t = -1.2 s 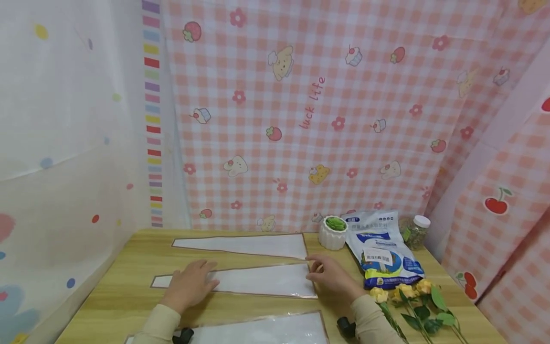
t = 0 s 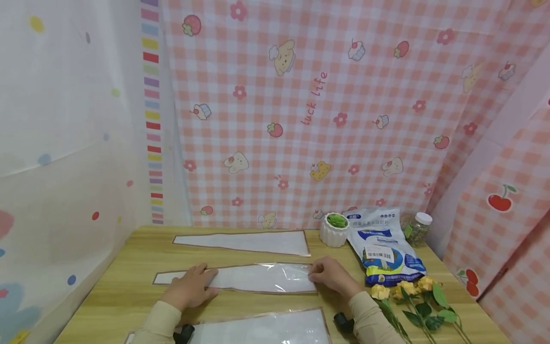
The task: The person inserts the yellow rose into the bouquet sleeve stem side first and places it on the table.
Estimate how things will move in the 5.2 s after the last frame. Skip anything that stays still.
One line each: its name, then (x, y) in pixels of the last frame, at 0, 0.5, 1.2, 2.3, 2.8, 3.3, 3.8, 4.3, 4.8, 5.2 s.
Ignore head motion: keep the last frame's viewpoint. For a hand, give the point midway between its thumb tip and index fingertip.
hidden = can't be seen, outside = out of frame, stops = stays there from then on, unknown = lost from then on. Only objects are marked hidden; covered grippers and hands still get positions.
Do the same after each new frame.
clear tapered bouquet sleeve: (245, 277) (244, 275) (245, 274) (246, 275) (247, 277) (246, 279) (213, 281) (218, 286) stops
left hand: (220, 275) (219, 276) (218, 276) (220, 275) (219, 277) (222, 272) (271, 274) (287, 271) (286, 267) (285, 267)
right hand: (307, 271) (308, 259) (308, 254) (304, 256) (301, 264) (296, 263) (294, 261) (291, 264) (294, 259) (313, 252)

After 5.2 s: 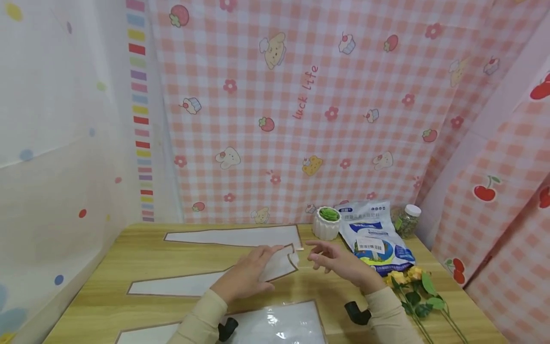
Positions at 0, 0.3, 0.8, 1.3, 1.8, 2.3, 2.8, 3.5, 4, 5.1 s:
yellow rose with stem: (383, 303) (383, 303) (383, 303) (383, 306) (381, 300) (378, 254) (369, 231) (345, 230) (335, 234) (321, 239)
right hand: (306, 246) (328, 246) (374, 275) (375, 298) (374, 292) (368, 237) (376, 209) (355, 212) (342, 219) (327, 225)

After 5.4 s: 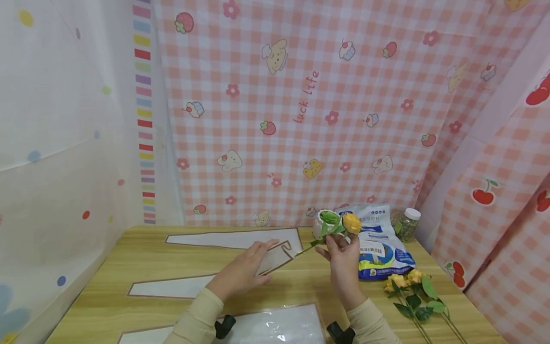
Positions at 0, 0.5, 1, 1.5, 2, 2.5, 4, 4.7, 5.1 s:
yellow rose with stem: (321, 240) (318, 241) (313, 241) (310, 242) (304, 247) (298, 250) (285, 253) stops
left hand: (275, 254) (275, 254) (271, 254) (271, 254) (272, 254) (272, 254) (267, 255) (262, 261) (262, 256)
right hand: (331, 227) (338, 226) (343, 223) (339, 222) (333, 223) (332, 226) (315, 236) stops

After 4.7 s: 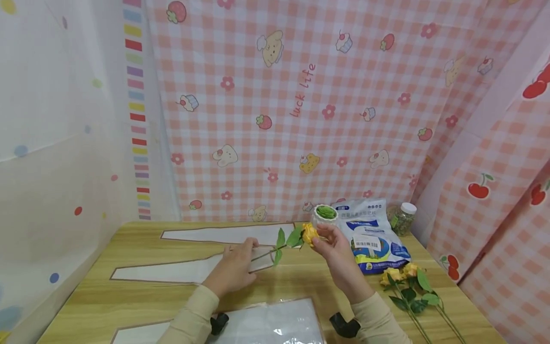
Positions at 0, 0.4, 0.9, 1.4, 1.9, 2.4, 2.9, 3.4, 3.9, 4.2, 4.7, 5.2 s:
clear tapered bouquet sleeve: (198, 271) (198, 271) (198, 271) (199, 269) (201, 269) (204, 268) (204, 268) (203, 267) (205, 264) (208, 258) (213, 256) (225, 251)
yellow rose with stem: (280, 247) (279, 248) (273, 253) (271, 256) (269, 259) (266, 261) (264, 261) (262, 263) (262, 263) (262, 265) (266, 265) (270, 266)
left hand: (259, 256) (258, 252) (257, 251) (258, 251) (260, 252) (262, 253) (263, 250) (265, 250) (264, 251) (265, 252) (269, 255) (274, 259)
right hand: (312, 230) (311, 231) (303, 237) (300, 242) (297, 243) (293, 244) (290, 246) (288, 251) (284, 253) (282, 255) stops

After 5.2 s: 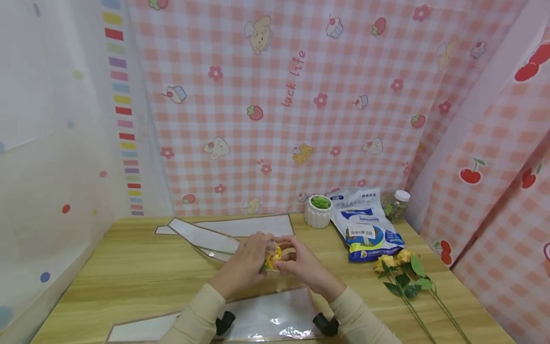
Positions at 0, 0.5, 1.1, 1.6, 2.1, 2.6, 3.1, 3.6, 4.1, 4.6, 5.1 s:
clear tapered bouquet sleeve: (219, 245) (219, 243) (211, 242) (216, 236) (215, 239) (217, 242) (218, 246) (216, 233) (215, 228) (217, 238) (218, 240)
yellow rose with stem: (265, 258) (264, 261) (257, 258) (260, 261) (261, 260) (263, 258) (261, 254) (256, 253) (259, 249) (263, 246) (264, 244)
left hand: (268, 251) (272, 250) (259, 246) (259, 248) (264, 248) (263, 244) (264, 243) (259, 240) (257, 235) (261, 237) (264, 237)
right hand: (273, 248) (273, 250) (274, 251) (271, 253) (273, 246) (283, 241) (290, 230) (273, 249) (279, 248) (289, 239) (291, 234)

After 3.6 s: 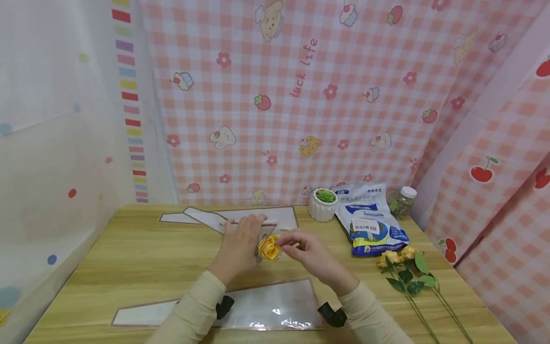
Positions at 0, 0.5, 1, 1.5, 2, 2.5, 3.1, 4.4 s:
clear tapered bouquet sleeve: (221, 224) (220, 219) (221, 229) (223, 231) (221, 233) (226, 235) (232, 244) (232, 237)
yellow rose with stem: (260, 245) (263, 241) (268, 239) (269, 236) (267, 238) (272, 244) (249, 244) (251, 235)
left hand: (263, 233) (261, 227) (266, 230) (269, 230) (268, 230) (275, 235) (249, 232) (224, 228)
right hand: (277, 242) (284, 240) (293, 232) (296, 227) (295, 226) (287, 232) (301, 228) (300, 229)

